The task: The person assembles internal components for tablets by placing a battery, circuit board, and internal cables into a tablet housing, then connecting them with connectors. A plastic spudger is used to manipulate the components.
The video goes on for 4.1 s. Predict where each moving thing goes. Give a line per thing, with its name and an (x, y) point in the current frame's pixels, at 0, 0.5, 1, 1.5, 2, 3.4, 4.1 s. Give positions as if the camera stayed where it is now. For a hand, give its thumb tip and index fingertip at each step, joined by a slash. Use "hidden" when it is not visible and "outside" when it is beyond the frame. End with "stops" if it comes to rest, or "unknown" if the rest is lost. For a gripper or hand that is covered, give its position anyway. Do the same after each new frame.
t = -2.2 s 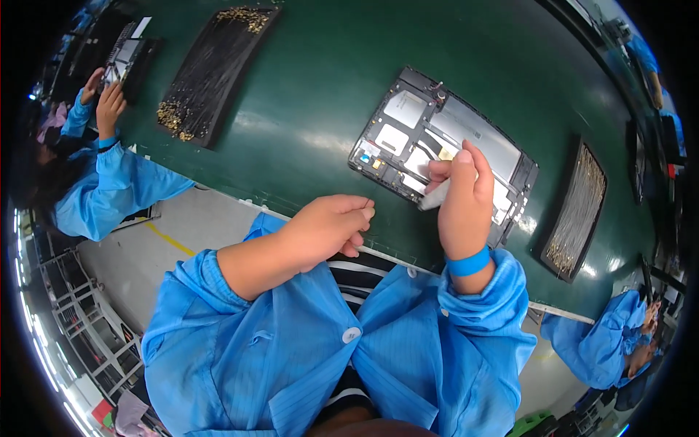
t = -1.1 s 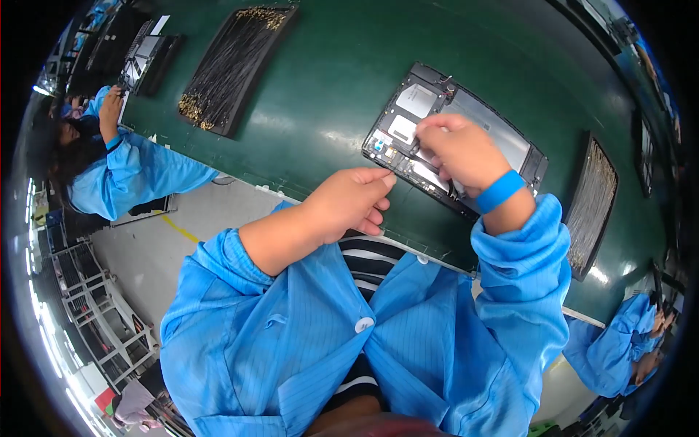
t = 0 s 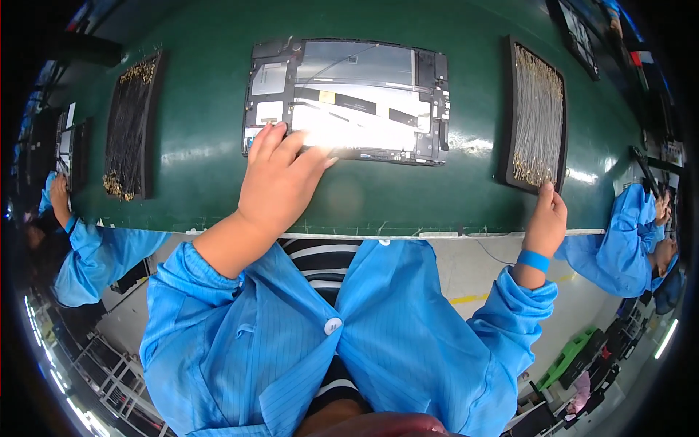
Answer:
white plastic spudger: hidden hidden (410, 226) (416, 237) (438, 156) (419, 150) (423, 147)
thin gray cable: (494, 256) (407, 222) (371, 220) (379, 197) (281, 159) (283, 158) hidden
left hand: (319, 163)/(326, 143) (364, 237)/(384, 220) (346, 223)/(366, 207) (358, 205)/(374, 189) (364, 162)/(374, 150) (365, 160)/(374, 155) (325, 121)/(334, 110)
right hand: (549, 181)/(547, 190) (425, 232)/(425, 225) (382, 224)/(376, 229) (391, 195)/(380, 205) (474, 112)/(449, 107) (448, 136)/(443, 121) (451, 119)/(437, 112)

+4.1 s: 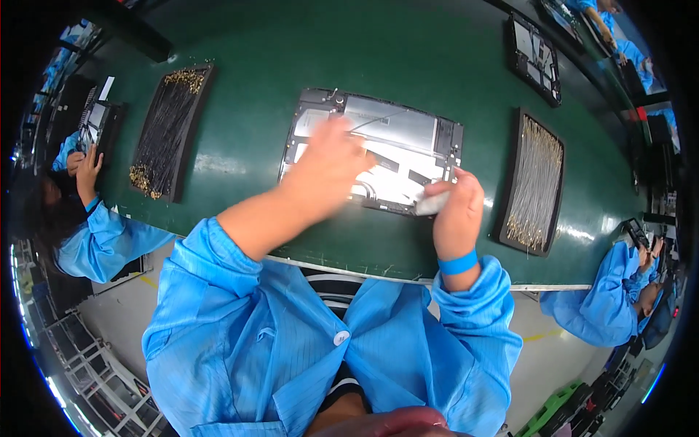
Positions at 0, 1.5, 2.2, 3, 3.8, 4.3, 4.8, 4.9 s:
white plastic spudger: (433, 203) hidden hidden hidden hidden hidden hidden (439, 145)
left hand: (353, 169)/(362, 160) (320, 64)/(307, 57) (305, 130)/(293, 114) unknown
right hand: (459, 182)/(448, 174) (448, 203)/(454, 196) (449, 203)/(455, 196) (447, 202)/(453, 197) (448, 202)/(453, 198) (447, 204)/(454, 197) (447, 148)/(446, 149) (449, 89)/(438, 92)

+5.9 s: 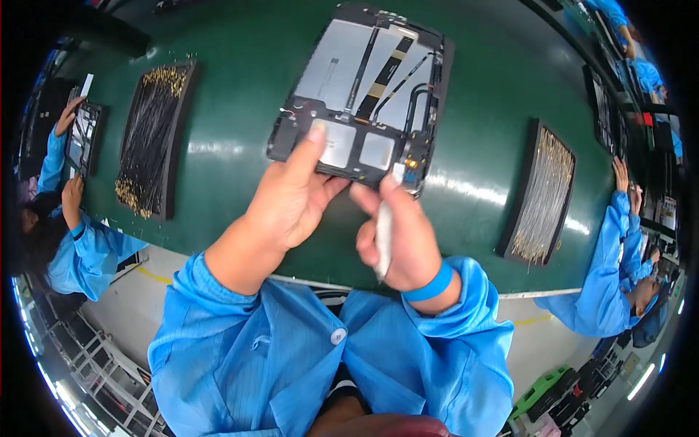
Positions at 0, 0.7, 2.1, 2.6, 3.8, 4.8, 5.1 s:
open tablet housing: (364, 96) (387, 168) stops
white plastic spudger: (383, 235) (361, 303) (383, 289) (407, 244) (361, 226) hidden hidden
thin black cable: hidden hidden (251, 258) (263, 238) (243, 249) (326, 245) (333, 220)
left hand: (312, 129)/(333, 127) (165, 106)/(154, 105) (323, 252)/(331, 239) (332, 231)/(343, 225) (332, 235)/(333, 221) (333, 230)/(335, 235) (335, 220)/(337, 230)
right hand: (396, 175)/(373, 182) (324, 272)/(314, 271) (366, 250)/(354, 248) (431, 203)/(423, 179) (367, 201)/(363, 188) (361, 186)/(356, 167) (367, 170)/(368, 162)

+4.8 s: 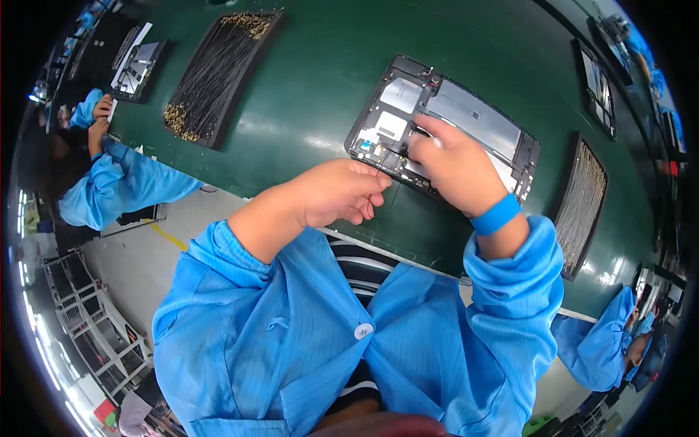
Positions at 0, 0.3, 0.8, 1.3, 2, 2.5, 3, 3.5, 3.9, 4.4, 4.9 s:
open tablet housing: (446, 137) (446, 137) (446, 137) (446, 137) (446, 137) (446, 137) (446, 137) (446, 137) (446, 137) (446, 145) (393, 24)
white plastic spudger: hidden hidden hidden (540, 297) (482, 265) (503, 221) (498, 218) (496, 216) (499, 207) (491, 256) hidden
thin black cable: (400, 169) (407, 152) (444, 104) (444, 104) (444, 104) (444, 104) (444, 104) (444, 104) (444, 104) hidden hidden
thin gray cable: hidden hidden hidden (518, 306) (462, 212) (453, 126) (459, 129) (459, 129) hidden hidden hidden
left hand: (390, 185)/(388, 193) (393, 175)/(391, 190) (385, 163)/(389, 184) (413, 260)/(432, 227) (442, 215)/(457, 207) (446, 203)/(454, 199) (439, 205)/(454, 199) (442, 205)/(454, 201) (431, 177)/(443, 171) (345, 94)/(344, 95) (376, 37)/(382, 45)
right hand: (429, 141)/(423, 128) (433, 132)/(432, 131) (563, 258)/(564, 261) (566, 272)/(556, 269) (495, 224)/(480, 222) (539, 225)/(543, 201) (528, 222)/(532, 200) (522, 216)/(526, 199) (521, 190)/(519, 178) (502, 202)/(478, 213) (487, 232)/(497, 218)

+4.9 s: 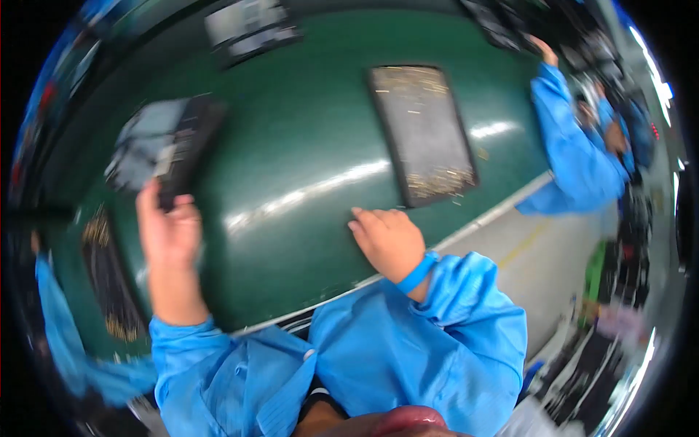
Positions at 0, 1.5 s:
open tablet housing: (251, 27) (257, 175)
left hand: (155, 178)/(165, 176) (131, 185)/(149, 173)

